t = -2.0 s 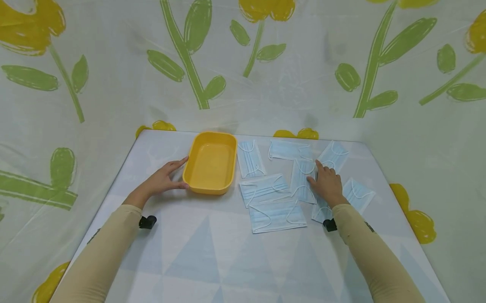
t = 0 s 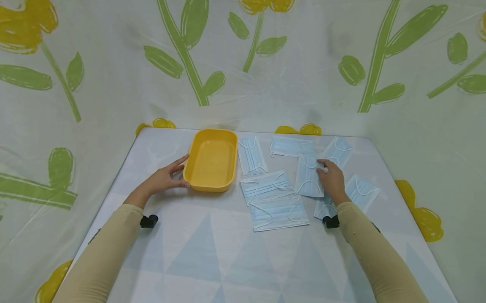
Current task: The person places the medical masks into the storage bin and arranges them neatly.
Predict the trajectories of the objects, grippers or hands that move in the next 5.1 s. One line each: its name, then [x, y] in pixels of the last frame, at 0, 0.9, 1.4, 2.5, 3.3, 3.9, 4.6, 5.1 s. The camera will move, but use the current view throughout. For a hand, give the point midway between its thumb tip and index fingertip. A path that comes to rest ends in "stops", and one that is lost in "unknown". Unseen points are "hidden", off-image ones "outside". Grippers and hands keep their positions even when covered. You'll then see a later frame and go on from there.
light blue medical mask: [309, 175] [312, 172] [310, 170] [301, 170] [293, 169] [286, 169] [280, 169] [276, 169]
right hand: [318, 165] [321, 161] [318, 160] [308, 156] [298, 156] [290, 155] [285, 155] [280, 154]

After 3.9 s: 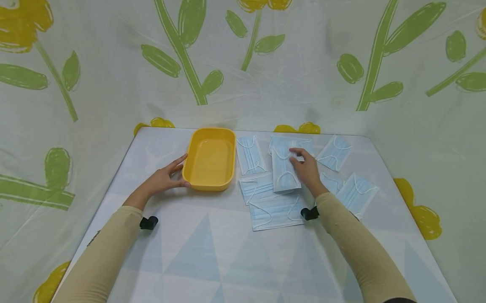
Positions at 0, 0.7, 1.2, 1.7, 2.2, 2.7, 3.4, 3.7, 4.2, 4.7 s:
light blue medical mask: [285, 168] [279, 168] [275, 168] [271, 166] [268, 165] [263, 165] [257, 162] [253, 160] [246, 158] [241, 156]
right hand: [289, 154] [284, 154] [279, 153] [274, 151] [271, 151] [266, 150] [260, 147] [256, 144] [248, 142] [243, 140]

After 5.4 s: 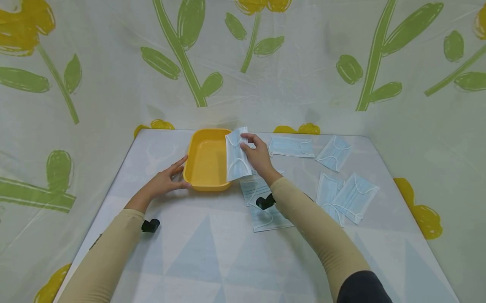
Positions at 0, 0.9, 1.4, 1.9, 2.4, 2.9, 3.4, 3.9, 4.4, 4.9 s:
light blue medical mask: [237, 155] [226, 155] [219, 156] [212, 157] [205, 158] [205, 160] [206, 162] [205, 164] [207, 166] [212, 166]
right hand: [239, 139] [226, 143] [219, 144] [211, 145] [203, 149] [202, 152] [203, 153] [205, 152] [206, 151] [209, 151]

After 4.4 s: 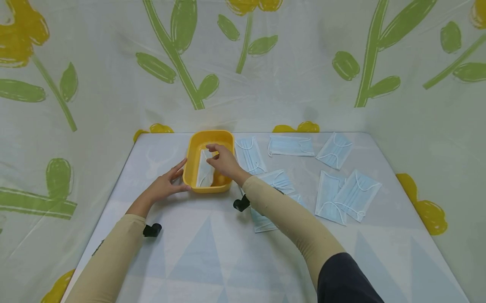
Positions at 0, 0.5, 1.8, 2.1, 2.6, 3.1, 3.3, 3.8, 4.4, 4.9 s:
right hand: [204, 153] [207, 152] [228, 152] [228, 153] [229, 153] [235, 152] [238, 152] [244, 152] [249, 153] [253, 154]

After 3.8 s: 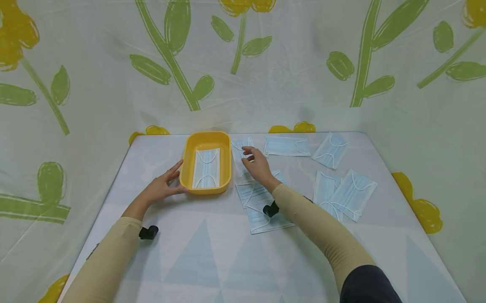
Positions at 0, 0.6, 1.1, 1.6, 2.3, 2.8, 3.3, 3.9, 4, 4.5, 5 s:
right hand: [240, 153] [245, 154] [249, 155] [252, 156] [253, 157] [254, 157] [253, 155] [255, 155] [254, 156] [252, 156] [251, 159]

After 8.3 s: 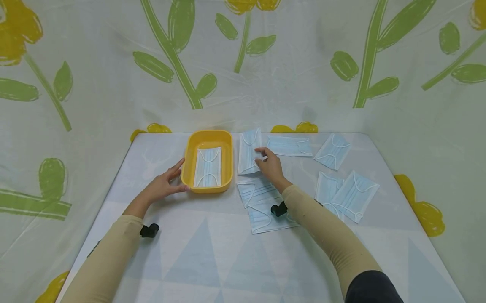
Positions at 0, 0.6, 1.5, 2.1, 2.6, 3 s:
light blue medical mask: [250, 151] [251, 151] [250, 149] [248, 145] [247, 143] [246, 141]

